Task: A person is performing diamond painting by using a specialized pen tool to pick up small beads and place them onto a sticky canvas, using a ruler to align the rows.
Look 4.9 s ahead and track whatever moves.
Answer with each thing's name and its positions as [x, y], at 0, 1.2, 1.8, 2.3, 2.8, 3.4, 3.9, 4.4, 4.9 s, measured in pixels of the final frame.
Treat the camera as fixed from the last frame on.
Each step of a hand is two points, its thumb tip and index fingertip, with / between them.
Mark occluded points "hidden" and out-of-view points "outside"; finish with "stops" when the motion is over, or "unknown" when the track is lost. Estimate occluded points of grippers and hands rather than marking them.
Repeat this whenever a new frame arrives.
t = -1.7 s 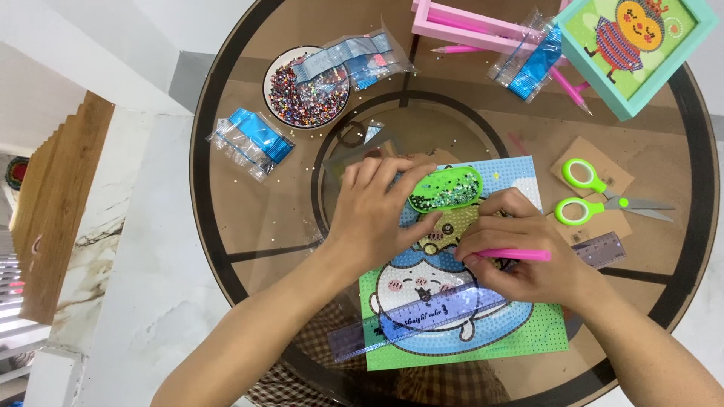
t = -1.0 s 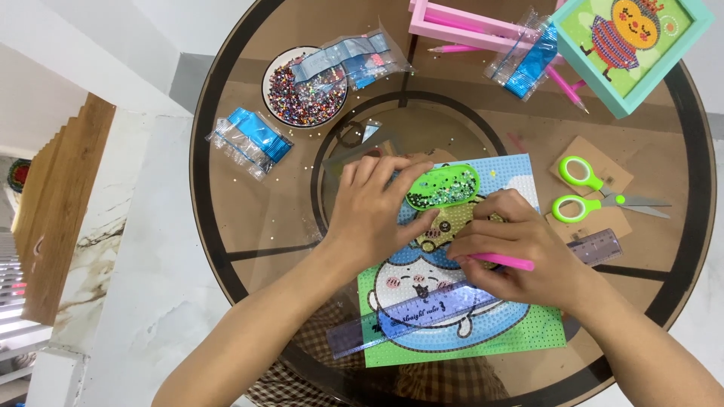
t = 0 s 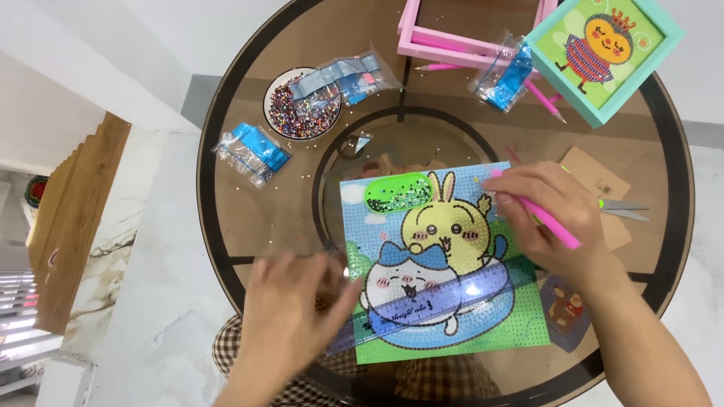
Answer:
pink diamond painting pen: [535, 210] [557, 208] [566, 190] [513, 235] [463, 248] stops
green bead tray: [398, 192] [398, 192] [395, 192] [425, 211] stops
translucent purple ruler: [462, 293] [449, 267] [449, 273] stops
left hand: [363, 282]/[338, 288] [347, 280]/[333, 269] [398, 223]/[385, 165] [416, 234]/[415, 193] stops
right hand: [498, 194]/[489, 188] [540, 238]/[552, 227] [540, 202]/[549, 202] [473, 227]/[455, 209] [430, 243]/[423, 239] stops

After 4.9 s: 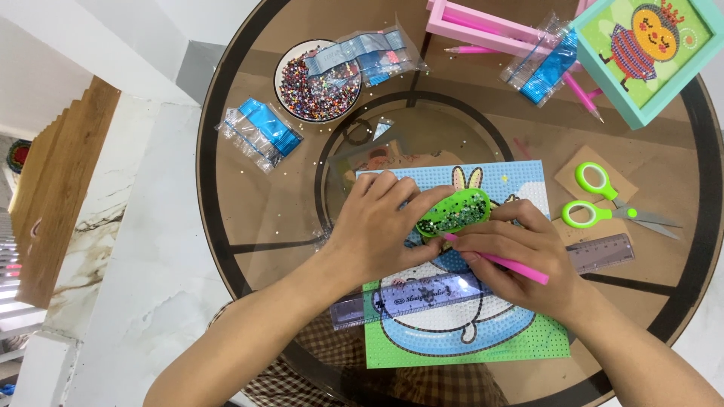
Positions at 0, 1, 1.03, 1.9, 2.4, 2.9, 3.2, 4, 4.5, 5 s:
pink diamond painting pen: [496, 259] [495, 257] [495, 257] [493, 258] [486, 256] [528, 258] [515, 268] [509, 267] [509, 267] [616, 249]
green bead tray: [455, 213] [454, 213] [454, 213] [455, 213] [455, 213] [447, 200] [441, 193] [441, 192] [441, 192] [439, 198]
left hand: [438, 234]/[447, 191] [438, 234]/[449, 191] [438, 234]/[449, 191] [439, 233]/[449, 190] [439, 234]/[449, 192] [437, 222]/[443, 176] [432, 215]/[435, 170] [434, 213]/[436, 169] [433, 212]/[436, 168] [434, 221]/[424, 177]
right hand: [462, 252]/[452, 248] [462, 250]/[451, 247] [461, 250]/[451, 247] [461, 250]/[450, 246] [458, 249]/[447, 245] [486, 250]/[477, 250] [478, 265]/[472, 270] [473, 263]/[466, 266] [474, 262]/[467, 265] [575, 222]/[560, 227]

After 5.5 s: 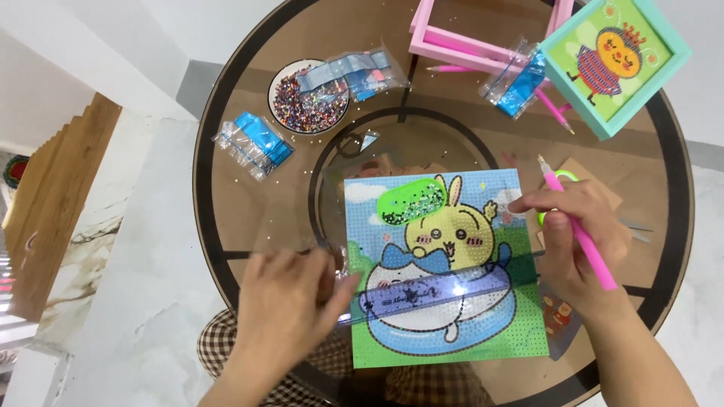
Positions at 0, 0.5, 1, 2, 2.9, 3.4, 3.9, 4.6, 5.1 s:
pink diamond painting pen: [577, 226] [504, 267] [478, 270] [508, 263] [514, 208] [512, 208] [510, 207] [517, 210] [483, 257]
green bead tray: [412, 201] [412, 201] [412, 201] [412, 202] [425, 217] [425, 216] [424, 216] [423, 217] [413, 198]
translucent purple ruler: [466, 283] [450, 265] [443, 259] [456, 279] stops
left hand: [361, 278]/[326, 284] [343, 267]/[321, 272] [347, 274]/[324, 270] [415, 226]/[391, 188] [416, 243]/[419, 201] [415, 240]/[421, 197] [417, 239]/[419, 196] [416, 239]/[418, 196] [412, 221]/[406, 181]
right hand: [557, 209]/[528, 201] [457, 279]/[464, 266] [440, 275]/[451, 266] [482, 236]/[471, 227] [483, 203]/[473, 213] [480, 198]/[470, 209] [477, 198]/[466, 207] [483, 198]/[471, 209] [445, 255]/[430, 255]

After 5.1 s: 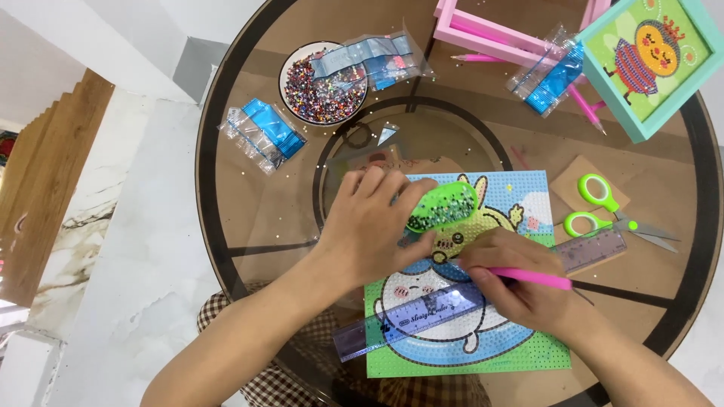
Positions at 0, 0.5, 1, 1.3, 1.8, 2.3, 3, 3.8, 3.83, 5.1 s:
pink diamond painting pen: [515, 274] [504, 277] [500, 276] [501, 272] [500, 274] [502, 273] [504, 273] [503, 283] [503, 283] [559, 235]
right hand: [472, 269]/[455, 268] [461, 271]/[448, 271] [456, 270]/[447, 270] [457, 268]/[446, 264] [458, 268]/[443, 263] [459, 269]/[446, 268] [462, 270]/[447, 268] [457, 278]/[443, 276] [457, 278]/[442, 275] [505, 222]/[505, 214]

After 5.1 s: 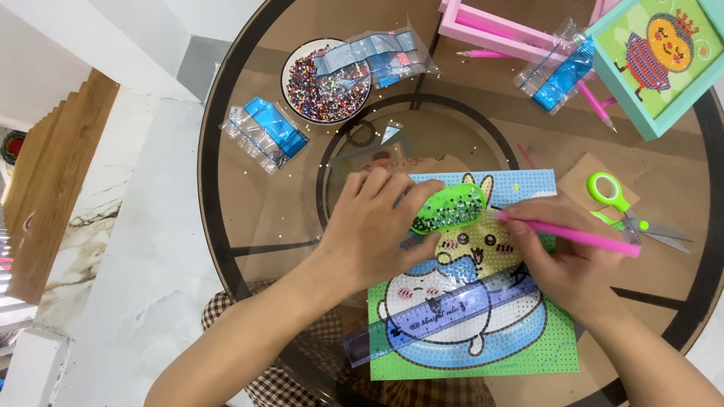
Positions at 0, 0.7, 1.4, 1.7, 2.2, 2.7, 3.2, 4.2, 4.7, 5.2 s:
pink diamond painting pen: [566, 234] [491, 268] [503, 257] [513, 251] [518, 235] [512, 232] [511, 241] stops
right hand: [510, 220]/[509, 212] [461, 268]/[459, 250] [477, 257]/[469, 245] [485, 247]/[479, 236] [496, 232]/[489, 248] [490, 226]/[480, 242] [485, 238]/[478, 246] [491, 233]/[481, 247] [487, 240]/[479, 255] [489, 238]/[481, 246]

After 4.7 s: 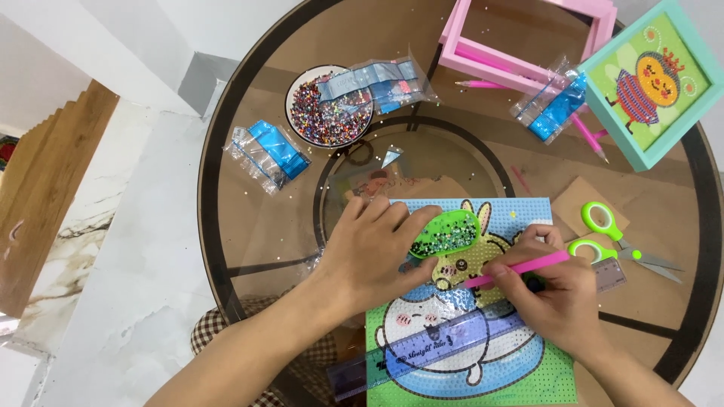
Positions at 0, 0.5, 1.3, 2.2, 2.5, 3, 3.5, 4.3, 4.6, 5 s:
pink diamond painting pen: [516, 270] [515, 266] [514, 269] [518, 269] [517, 271] [515, 279] [648, 247] [559, 283] [553, 283] [549, 275]
translucent purple ruler: [477, 328] [477, 328] [477, 328] [477, 328] [477, 328] [477, 328] [477, 328] [494, 335] [495, 334] [472, 305]
left hand: [437, 259]/[434, 209] [436, 258]/[433, 208] [435, 259]/[433, 207] [437, 258]/[434, 207] [438, 258]/[433, 207] [437, 258]/[433, 206] [432, 249]/[425, 201] [437, 362]/[419, 319] [373, 371]/[344, 359] [356, 293]/[333, 300]
right hand: [489, 265]/[482, 279] [492, 262]/[483, 270] [487, 265]/[481, 274] [491, 263]/[486, 270] [489, 265]/[484, 269] [481, 276]/[482, 275] [626, 233]/[605, 253] [547, 332]/[530, 285] [547, 337]/[527, 292] [535, 323]/[528, 286]

